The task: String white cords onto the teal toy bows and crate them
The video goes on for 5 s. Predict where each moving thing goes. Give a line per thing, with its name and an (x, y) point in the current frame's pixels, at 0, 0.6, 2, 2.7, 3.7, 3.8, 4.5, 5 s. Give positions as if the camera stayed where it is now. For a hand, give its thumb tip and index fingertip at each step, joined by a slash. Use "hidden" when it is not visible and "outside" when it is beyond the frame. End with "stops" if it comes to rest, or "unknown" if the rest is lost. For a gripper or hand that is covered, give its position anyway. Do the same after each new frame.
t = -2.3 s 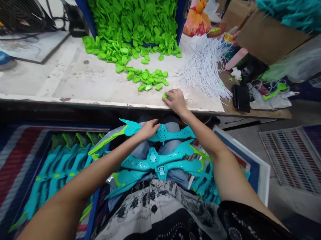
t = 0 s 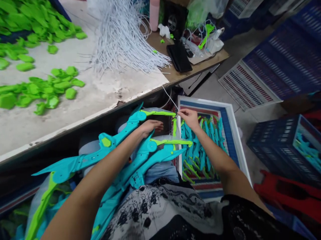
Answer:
teal toy bow with green tips: (106, 144) (106, 144) (111, 141) (124, 134) (118, 138) (116, 138) (127, 142) (125, 139)
white cord: (171, 99) (168, 102) (122, 145) (70, 189) (42, 193) (40, 196) (73, 185) (66, 188)
left hand: (163, 123)/(163, 123) (172, 120)/(174, 121) outside outside outside outside outside outside
right hand: (178, 112)/(178, 113) (176, 115)/(174, 116) (173, 113)/(173, 105) (94, 153)/(85, 151) (98, 155)/(88, 152) (86, 158)/(80, 152) outside outside

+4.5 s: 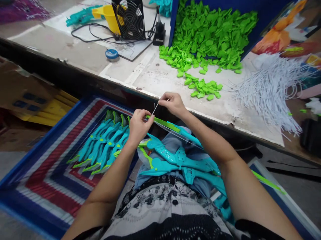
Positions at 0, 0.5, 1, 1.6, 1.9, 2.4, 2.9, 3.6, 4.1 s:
teal toy bow with green tips: (199, 145) (202, 142) (202, 142) (202, 141) (202, 142) (194, 138) (194, 137) stops
white cord: (188, 141) (207, 144) (214, 146) (215, 142) (217, 144) (213, 130) (205, 123) (198, 116) (196, 117)
small green plastic cap: hidden hidden hidden hidden hidden hidden (209, 97) (200, 142) (199, 143)
left hand: (154, 117)/(152, 116) (151, 109)/(149, 109) (151, 110)/(149, 110) (154, 109)/(154, 107) (154, 109)/(155, 108) (157, 97)/(158, 92) (203, 137)/(201, 129) (205, 139)/(199, 137) (204, 141)/(198, 136)
right hand: (161, 98)/(162, 100) (151, 119)/(150, 121) (151, 109)/(145, 106) (154, 106)/(152, 108) (157, 108)/(155, 111) (186, 133)/(185, 132) (207, 95)/(207, 95) (201, 145)/(198, 141) (197, 143)/(203, 134)

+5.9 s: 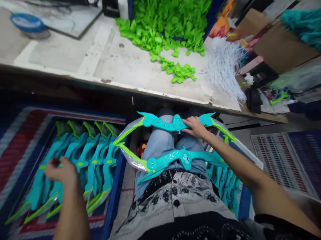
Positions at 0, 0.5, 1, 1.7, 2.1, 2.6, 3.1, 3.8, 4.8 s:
teal toy bow with green tips: (177, 124) (178, 124) (178, 123) (183, 125) (182, 126) (183, 125) (181, 126) (184, 122) (184, 122)
teal toy bow with green tips: (185, 159) (187, 159) (187, 150) stops
small green plastic cap: hidden (175, 78) (194, 89) (189, 125) (186, 124) (186, 126) hidden hidden hidden
small green plastic cap: hidden hidden hidden hidden hidden hidden (194, 83) (201, 96) (184, 127)
left hand: (79, 148)/(75, 142) (185, 163)/(188, 146) (181, 129)/(178, 118) (190, 115)/(185, 121) (193, 121)/(187, 122) (189, 121)/(184, 120) (181, 130)/(186, 121) (192, 121)/(186, 122) (191, 125)/(183, 121)
right hand: (182, 132)/(181, 121) (175, 79)/(172, 80) (199, 87)/(196, 84) (191, 127)/(187, 124) (186, 126)/(185, 119) (190, 114)/(187, 111) (200, 81)/(197, 83) (204, 98)/(200, 97) (186, 128)/(186, 121)

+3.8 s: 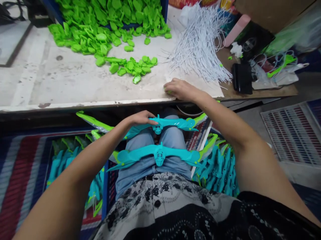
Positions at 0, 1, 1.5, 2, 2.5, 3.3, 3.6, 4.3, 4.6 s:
small green plastic cap: (169, 92) (158, 130) (158, 126) (158, 122) stops
small green plastic cap: hidden hidden (137, 81) (138, 78) (163, 89) (167, 91) (165, 88) (172, 151) (177, 148)
left hand: (158, 125)/(157, 125) (159, 129)/(154, 125) (158, 129)/(158, 122) (162, 159)/(160, 143) (164, 168)/(161, 149) (163, 153)/(159, 149) (160, 148)/(160, 148) (160, 156)/(159, 140) (159, 163)/(164, 149)
right hand: (168, 95)/(165, 95) (157, 132)/(157, 124) (159, 124)/(158, 116) (138, 80)/(139, 80) (165, 88)/(168, 88) (163, 90)/(162, 90) (162, 91)/(163, 88) (174, 152)/(171, 147) (176, 150)/(175, 146)

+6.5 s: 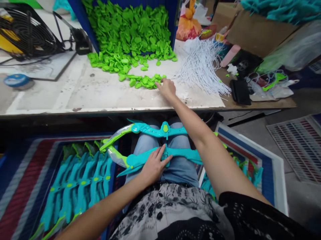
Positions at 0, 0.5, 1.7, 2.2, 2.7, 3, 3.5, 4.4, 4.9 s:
small green plastic cap: hidden (160, 87) (168, 161) (168, 162) (169, 163) (169, 164) (168, 164) (166, 152) (166, 152)
left hand: (164, 165)/(171, 155) (166, 166)/(162, 150) (168, 156)/(168, 155) (171, 159)/(167, 155) (171, 162)/(168, 155) (171, 161)/(167, 155) (171, 160)/(166, 155) (163, 141)/(161, 128) (163, 139)/(158, 128)
right hand: (156, 84)/(159, 83) (161, 87)/(163, 87) (170, 165)/(166, 162) (168, 165)/(167, 149) (168, 167)/(168, 157) (170, 168)/(168, 160) (168, 170)/(167, 153) (169, 148)/(169, 135) (211, 94)/(214, 94)

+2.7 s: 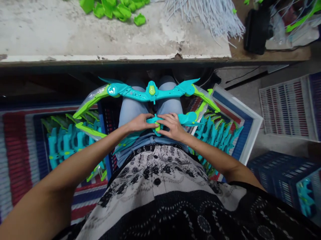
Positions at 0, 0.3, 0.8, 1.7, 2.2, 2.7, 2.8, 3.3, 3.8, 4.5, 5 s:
teal toy bow with green tips: (152, 92) (152, 92) (152, 92) (153, 92) (149, 96) stops
teal toy bow with green tips: (157, 125) (156, 125) (156, 125) (153, 118) stops
small green plastic cap: (152, 90) (152, 90) (152, 90) (153, 89) (149, 94) stops
small green plastic cap: (157, 128) (157, 129) (157, 129) (154, 117) stops
white cord: hidden hidden hidden hidden hidden hidden hidden (224, 60) (216, 86) (209, 89) (203, 126)
white cord: hidden hidden hidden hidden hidden hidden hidden (214, 77) (215, 81) (209, 85) (210, 84)
left hand: (159, 126)/(157, 120) (160, 126)/(156, 121) (160, 125)/(156, 121) (150, 105)/(146, 90) (150, 104)/(144, 90) (149, 104)/(141, 90) (149, 104)/(142, 91) (145, 102)/(142, 88) (202, 128)/(199, 129) (207, 125)/(206, 125) (193, 130)/(185, 134)
right hand: (158, 131)/(156, 122) (159, 132)/(157, 125) (157, 134)/(156, 118) (158, 112)/(157, 98) (215, 36)/(219, 37) (223, 39)/(220, 41) (217, 42)/(216, 44) (221, 68)/(221, 67) (219, 123)/(216, 124) (214, 124)/(211, 124) (214, 122)/(211, 123)

